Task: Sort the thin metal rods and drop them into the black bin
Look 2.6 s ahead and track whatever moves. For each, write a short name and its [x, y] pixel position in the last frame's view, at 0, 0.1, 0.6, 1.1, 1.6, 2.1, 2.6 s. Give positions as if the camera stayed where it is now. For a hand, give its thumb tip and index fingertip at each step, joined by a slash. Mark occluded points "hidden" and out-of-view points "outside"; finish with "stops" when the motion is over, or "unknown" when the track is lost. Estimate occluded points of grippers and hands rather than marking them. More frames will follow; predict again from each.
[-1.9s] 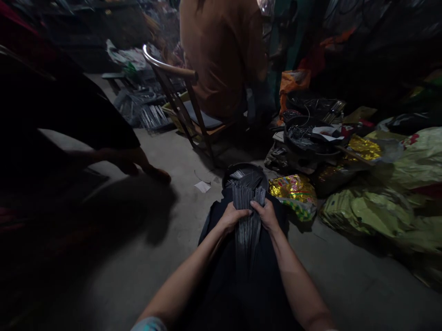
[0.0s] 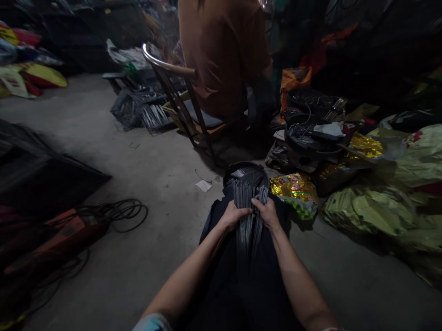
left hand: [254, 210]/[251, 204] [253, 211]/[250, 204] [251, 211]/[250, 203] [251, 211]/[250, 204] [251, 210]/[249, 204] [251, 210]/[250, 204] [244, 214]/[242, 209]
right hand: [253, 199]/[255, 200] [255, 199]/[256, 200] [253, 200]/[254, 199] [252, 199]/[253, 199] [257, 198]/[256, 200] [251, 199]/[254, 201] [258, 213]/[258, 210]

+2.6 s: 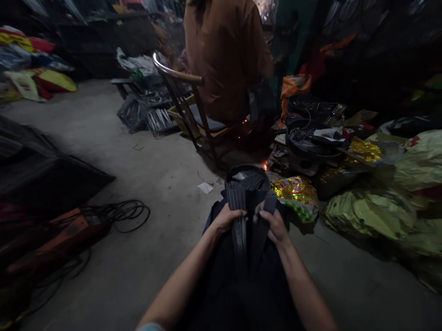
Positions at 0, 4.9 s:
small bunch of thin metal rods: [262, 226] [249, 182]
right hand: [260, 211]/[260, 209] [273, 198]/[272, 195]

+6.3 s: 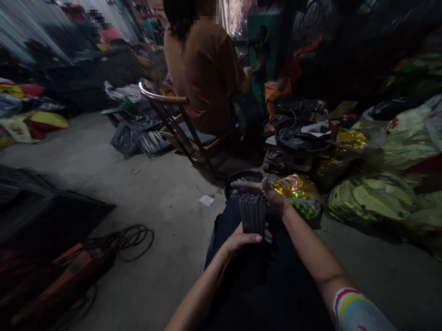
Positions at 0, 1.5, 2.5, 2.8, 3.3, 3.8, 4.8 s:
large bundle of thin metal rods: [253, 226] [248, 239] [247, 234] [245, 236] [246, 236] stops
left hand: [261, 241]/[266, 225] [260, 250]/[259, 227] unknown
right hand: [262, 178]/[238, 191] [231, 226]/[237, 216] [234, 225]/[234, 218] [233, 219]/[235, 210] [247, 211]/[245, 201] [250, 203]/[252, 204] [254, 202]/[253, 199]

